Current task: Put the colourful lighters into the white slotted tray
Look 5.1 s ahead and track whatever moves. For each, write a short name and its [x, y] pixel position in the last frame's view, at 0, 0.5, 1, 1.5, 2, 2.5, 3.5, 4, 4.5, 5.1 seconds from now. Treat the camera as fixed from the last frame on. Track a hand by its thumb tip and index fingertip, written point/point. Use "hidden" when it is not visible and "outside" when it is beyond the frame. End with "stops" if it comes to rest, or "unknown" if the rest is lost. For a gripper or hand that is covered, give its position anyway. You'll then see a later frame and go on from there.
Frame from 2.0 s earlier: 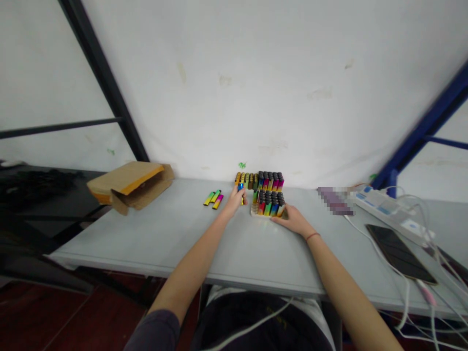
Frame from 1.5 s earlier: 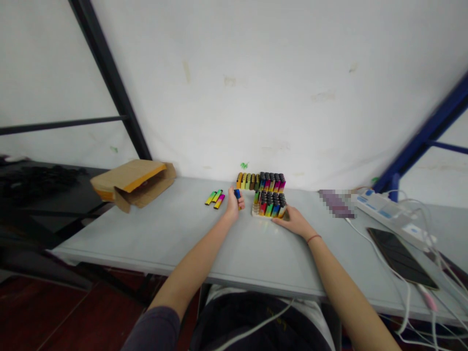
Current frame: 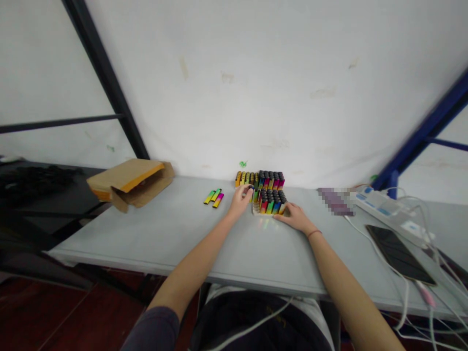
blue and yellow lighter: [247, 192] [255, 197] [257, 198] [257, 198] [257, 198] [257, 198] [257, 198] [257, 198] [257, 198] hidden
purple and yellow lighter: [218, 200] [218, 200] [218, 200] [227, 197] [239, 194] [238, 198] [236, 195] [236, 195] [245, 197] [255, 199]
left hand: [253, 191]/[252, 188] [258, 196]/[258, 192] [248, 192]/[248, 191] [231, 197]/[224, 199] [242, 193]/[243, 200] [239, 183]/[237, 189] [232, 185]/[238, 194] [232, 186]/[236, 195] unknown

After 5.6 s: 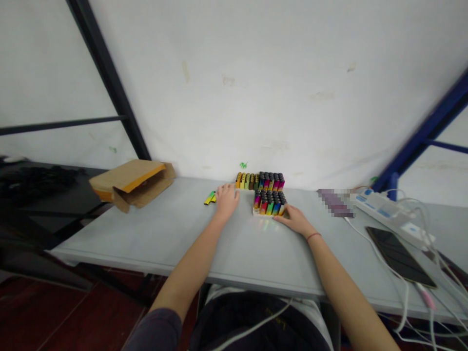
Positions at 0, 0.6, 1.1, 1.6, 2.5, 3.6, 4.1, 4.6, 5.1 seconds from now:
green and yellow lighter: [214, 198] [232, 195] [235, 197] [241, 191] [236, 193] [242, 190] [246, 197] [254, 201] [257, 202]
green and yellow lighter: [209, 198] [213, 202] [217, 206] [221, 204] stops
left hand: [239, 192]/[238, 187] [234, 198]/[231, 194] [236, 200]/[236, 199] [245, 191]/[245, 192] [240, 192]/[241, 197] [245, 191]/[245, 189] [250, 196]/[248, 187] [257, 203]/[256, 196] [258, 203]/[258, 197]

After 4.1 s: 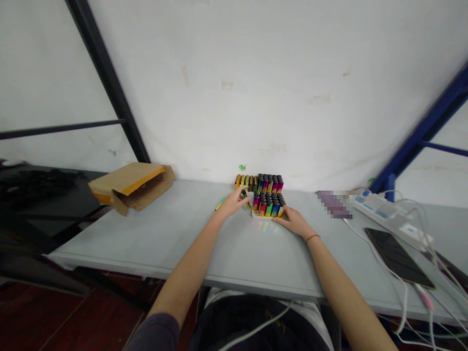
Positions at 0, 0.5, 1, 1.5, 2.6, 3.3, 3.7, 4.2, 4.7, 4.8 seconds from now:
green and yellow lighter: [246, 199] [253, 203] stops
green and yellow lighter: [219, 206] [219, 206] [219, 206] [219, 206] [228, 191] [232, 193] [232, 193] [228, 190] [237, 187] [238, 189]
left hand: [250, 198]/[248, 189] [256, 205]/[255, 198] [257, 205]/[257, 199] [242, 193]/[243, 192] [234, 188]/[233, 191] [237, 192]/[238, 196] [236, 192]/[236, 196] [232, 189]/[233, 192] [241, 188]/[241, 184] [244, 190]/[245, 185]

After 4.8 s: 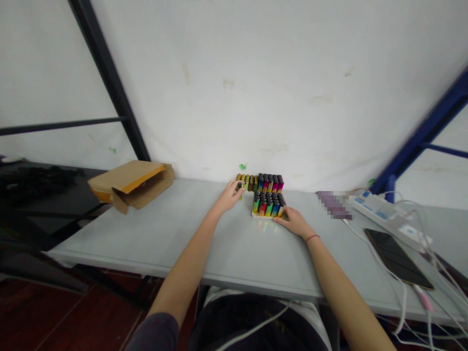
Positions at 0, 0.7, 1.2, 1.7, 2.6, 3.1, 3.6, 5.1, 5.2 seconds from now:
white slotted lighter tray: [269, 213] [269, 213] [270, 213] [282, 214] [294, 193] stops
green and yellow lighter: [238, 188] [256, 206] [257, 206] [268, 206] [285, 187] hidden hidden hidden hidden
bunch of red and pink lighters: [263, 205] [263, 205] [263, 205] [275, 206] [290, 187] stops
left hand: [244, 189]/[245, 185] [258, 206]/[259, 203] [258, 207]/[258, 204] [250, 203]/[251, 202] [250, 208]/[252, 210] [263, 215]/[264, 208] [264, 217]/[264, 208] unknown
right hand: [274, 218]/[280, 217] [273, 218]/[279, 215] [271, 219]/[277, 211] [283, 221]/[291, 207] [295, 199]/[303, 191] [282, 205]/[288, 197] [264, 219]/[259, 218] [302, 195]/[308, 186] [301, 194]/[305, 186]

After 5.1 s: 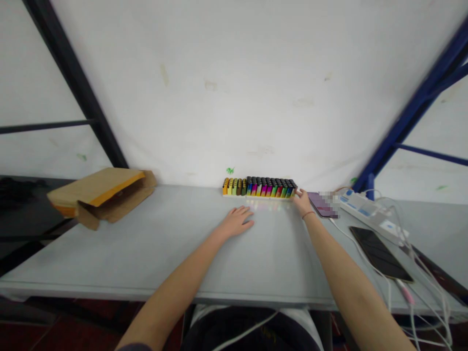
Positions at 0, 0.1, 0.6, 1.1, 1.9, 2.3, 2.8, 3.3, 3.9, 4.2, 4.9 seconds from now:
white slotted lighter tray: [283, 194] [283, 195] [285, 199] [276, 207] [256, 224] stops
purple and yellow lighter: hidden hidden hidden hidden hidden [243, 207] [243, 208] [212, 199] [216, 191] [217, 191] [220, 190]
green and yellow lighter: hidden hidden hidden hidden [241, 206] [239, 207] [239, 208] [210, 192] [212, 196] stops
green and yellow lighter: hidden hidden hidden hidden [238, 213] [234, 214] [234, 213] [208, 190] hidden hidden hidden
bunch of red and pink lighters: [279, 188] [279, 189] [280, 191] [269, 199] [248, 215] stops
right hand: [291, 197]/[296, 187] [289, 196]/[293, 188] [285, 205]/[298, 195] unknown

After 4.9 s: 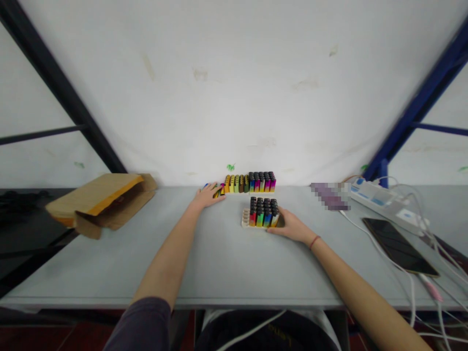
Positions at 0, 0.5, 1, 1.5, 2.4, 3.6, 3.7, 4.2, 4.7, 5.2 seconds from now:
bunch of red and pink lighters: [253, 213] [253, 213] [253, 213] [253, 213] [247, 209] [217, 202] [218, 204] [217, 205] [212, 207] [217, 204]
left hand: [225, 197]/[223, 186] [224, 194]/[222, 187] [217, 195]/[217, 189] [213, 195]/[212, 191] [255, 216]/[252, 202] [219, 201]/[215, 197] [221, 201]/[214, 197] [216, 196]/[211, 196] [214, 227]/[214, 210] [221, 214]/[221, 202]

